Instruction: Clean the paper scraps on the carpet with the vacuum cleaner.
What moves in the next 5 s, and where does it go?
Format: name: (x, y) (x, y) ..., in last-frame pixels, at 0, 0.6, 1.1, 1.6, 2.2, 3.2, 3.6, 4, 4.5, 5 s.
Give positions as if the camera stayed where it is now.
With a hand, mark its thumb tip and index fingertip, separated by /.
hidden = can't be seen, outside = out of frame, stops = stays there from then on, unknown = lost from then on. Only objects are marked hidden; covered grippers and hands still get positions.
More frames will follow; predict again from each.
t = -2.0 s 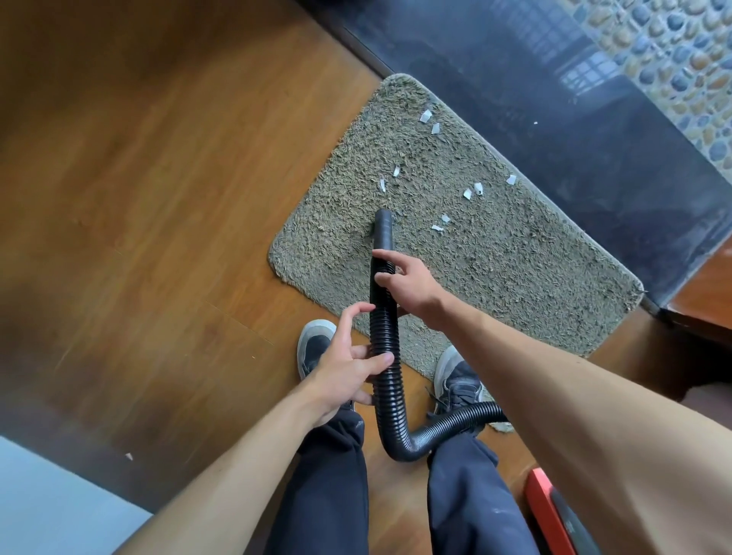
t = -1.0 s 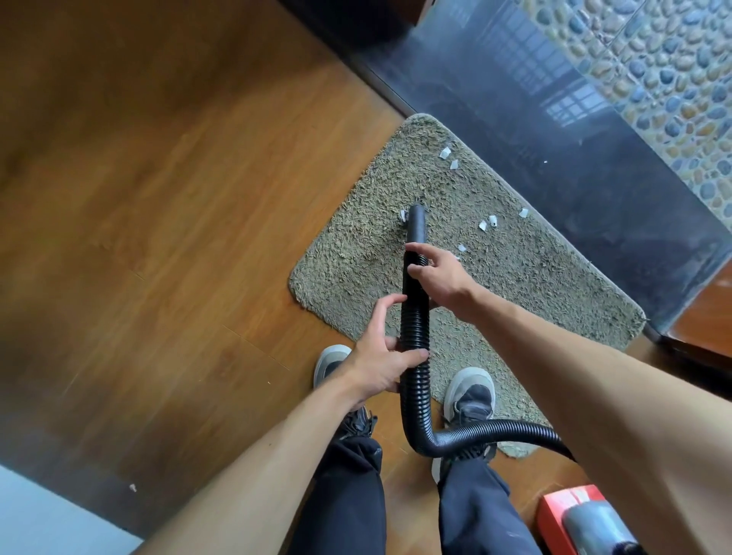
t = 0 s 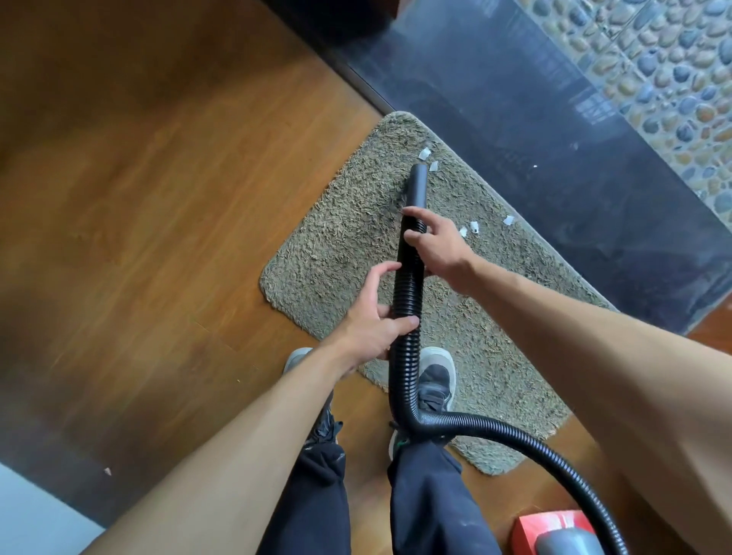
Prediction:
black ribbed vacuum hose: (404, 368) (424, 361) (428, 356) (424, 365) (425, 354) (411, 402) (385, 455) (376, 444) (392, 433) (416, 408)
left hand: (412, 324)/(406, 268) (437, 312)/(432, 257) (438, 305)/(429, 251) (433, 321)/(427, 265) (434, 302)/(426, 248) (423, 373)/(422, 312) (400, 428)/(404, 364) (390, 415)/(392, 356) (409, 400)/(416, 341) (437, 372)/(443, 316)
right hand: (410, 236)/(404, 210) (434, 226)/(424, 201) (431, 218)/(419, 193) (429, 232)/(417, 207) (430, 216)/(417, 191) (429, 280)/(424, 258) (410, 335)/(408, 312) (399, 322)/(398, 297) (420, 310)/(418, 287) (447, 288)/(443, 264)

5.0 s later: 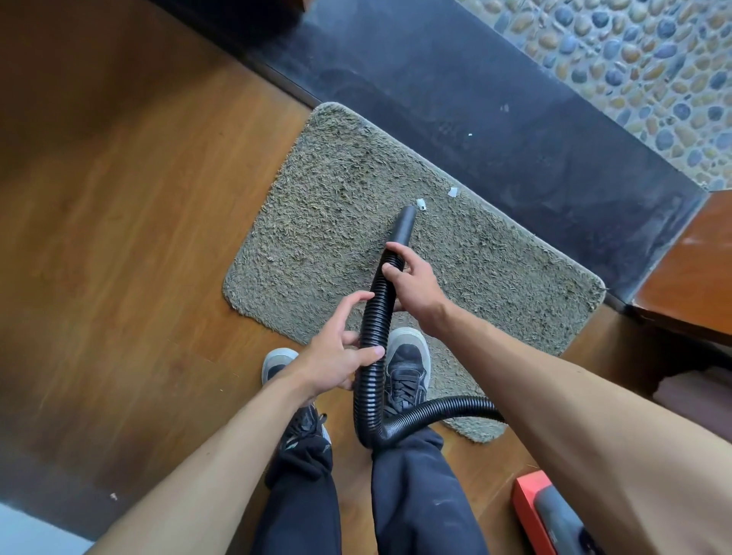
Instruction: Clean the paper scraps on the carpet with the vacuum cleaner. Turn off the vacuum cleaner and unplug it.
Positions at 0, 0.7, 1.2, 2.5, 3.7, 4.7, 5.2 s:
black ribbed vacuum hose: (368, 387) (392, 377) (407, 368) (295, 495) outside outside outside
left hand: (380, 349)/(379, 295) (411, 335)/(415, 280) (434, 328)/(439, 272) (306, 469)/(314, 396) outside outside outside
right hand: (387, 268)/(384, 245) (421, 256)/(419, 232) (446, 250)/(445, 225) (328, 356)/(330, 326) outside outside outside

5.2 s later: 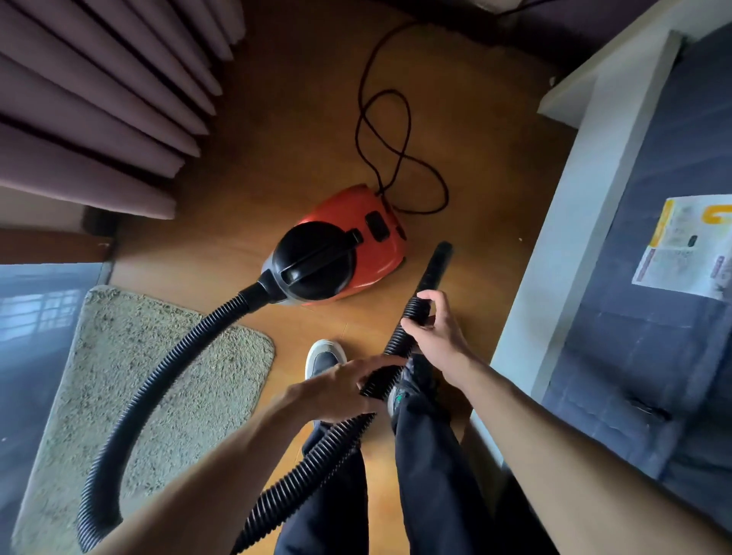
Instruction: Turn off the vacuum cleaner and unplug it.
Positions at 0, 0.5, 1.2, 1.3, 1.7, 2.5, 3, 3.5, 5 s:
black ribbed vacuum hose: (309, 471) (353, 432) (365, 423) (363, 423) (361, 425) (356, 462) (306, 491) (345, 392) hidden
left hand: (383, 403)/(408, 356) (408, 370)/(422, 331) (412, 368)/(420, 333) (412, 366)/(421, 330) (408, 366)/(417, 330) (396, 411)/(413, 364) (359, 450)/(385, 407) (316, 410)/(353, 391) unknown
right hand: (407, 321)/(418, 299) (413, 308)/(418, 291) (380, 260)/(379, 218) (377, 265)/(374, 219) (376, 246)/(372, 220) (402, 343)/(404, 308) (398, 366)/(409, 337) (384, 383)/(403, 364) unknown

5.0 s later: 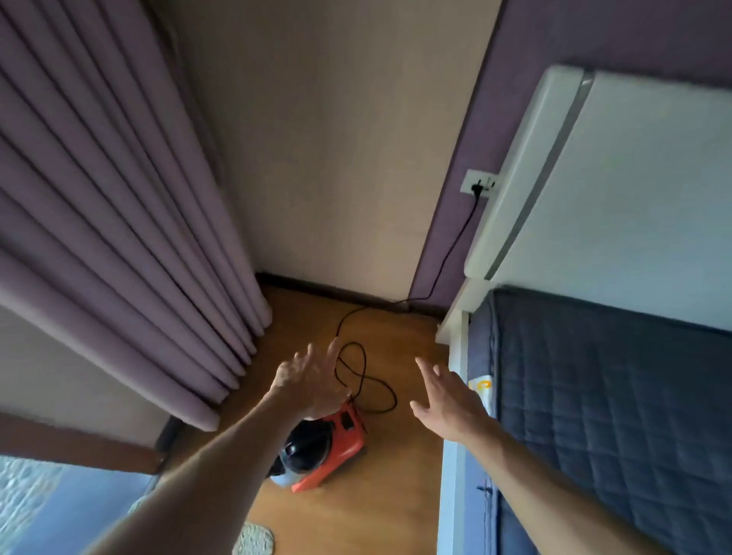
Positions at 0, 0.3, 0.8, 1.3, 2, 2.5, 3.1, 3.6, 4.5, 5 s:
black power plug with cord: (477, 190) (477, 190) (477, 190) (477, 190) (477, 190) (477, 190) (477, 187) (470, 207) (402, 190) (332, 217)
left hand: (352, 385)/(340, 330) (360, 271)/(348, 194) (370, 166)/(349, 64) (414, 146)/(396, 80) (461, 187)/(448, 164) (472, 237)/(455, 242) (458, 253)/(460, 259) (458, 269)/(461, 277) (416, 261)/(422, 263) (367, 285)/(368, 284)
right hand: (409, 395)/(418, 350) (449, 315)/(460, 257) (521, 186)/(531, 106) (561, 149)/(571, 90) (499, 164)/(505, 146) (464, 200)/(486, 187) (473, 197)/(492, 184) (472, 212)/(476, 208) (404, 193)/(403, 193) (333, 222)/(334, 219)

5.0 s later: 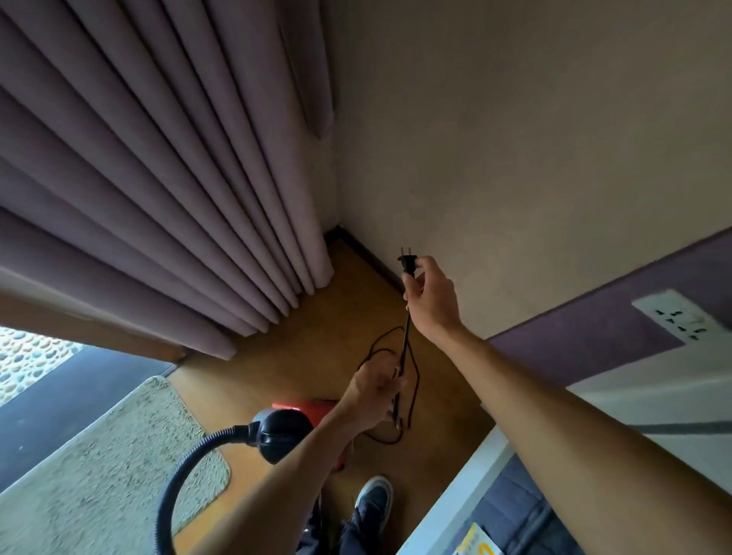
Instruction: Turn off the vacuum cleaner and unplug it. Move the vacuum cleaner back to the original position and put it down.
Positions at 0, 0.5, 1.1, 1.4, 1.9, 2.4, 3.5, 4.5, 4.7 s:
black ribbed vacuum hose: (172, 492) (172, 492) (172, 492) (172, 492) (172, 492) (172, 492) outside outside outside
black power plug with cord: (408, 263) (263, 277) (186, 310) (204, 346) (242, 430) (249, 442) (258, 438) stops
left hand: (402, 377)/(404, 374) (284, 389)/(280, 389) (245, 389)/(242, 390) (283, 400)/(279, 396) (323, 447)/(320, 445) (320, 451)/(318, 450) outside outside outside
right hand: (404, 272)/(410, 265) (262, 287)/(267, 276) (189, 319)/(192, 313) (211, 352)/(212, 347) (246, 432)/(243, 428) (251, 446)/(249, 440) (262, 443)/(259, 433) (268, 449)/(254, 428) (270, 449)/(261, 426)

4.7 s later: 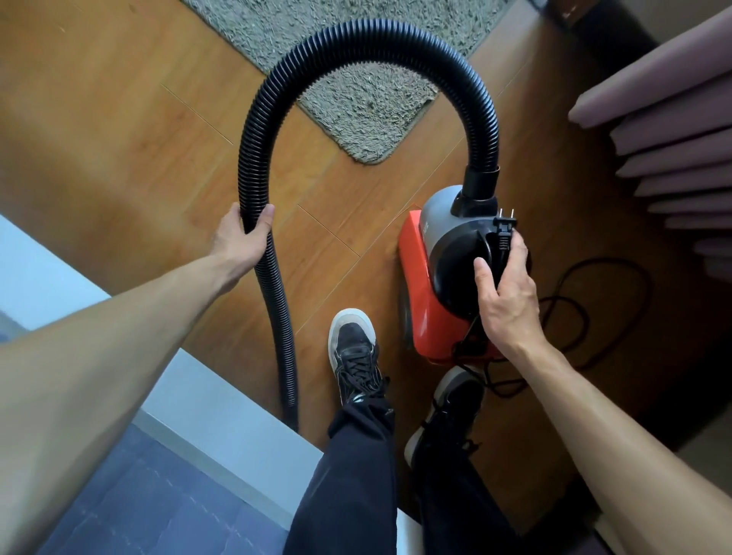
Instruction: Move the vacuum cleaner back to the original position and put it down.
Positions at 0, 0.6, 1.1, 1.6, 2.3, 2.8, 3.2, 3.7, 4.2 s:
black ribbed vacuum hose: (258, 132) (267, 119) outside hidden hidden hidden hidden hidden hidden
red canister vacuum cleaner: (460, 278) (467, 272) (530, 75) hidden hidden hidden hidden hidden hidden
black power plug with cord: (504, 229) (521, 194) hidden hidden hidden hidden hidden hidden hidden
left hand: (270, 203)/(263, 211) (287, 207)/(267, 193) outside unknown
right hand: (478, 258)/(510, 227) (502, 220)/(515, 205) outside unknown

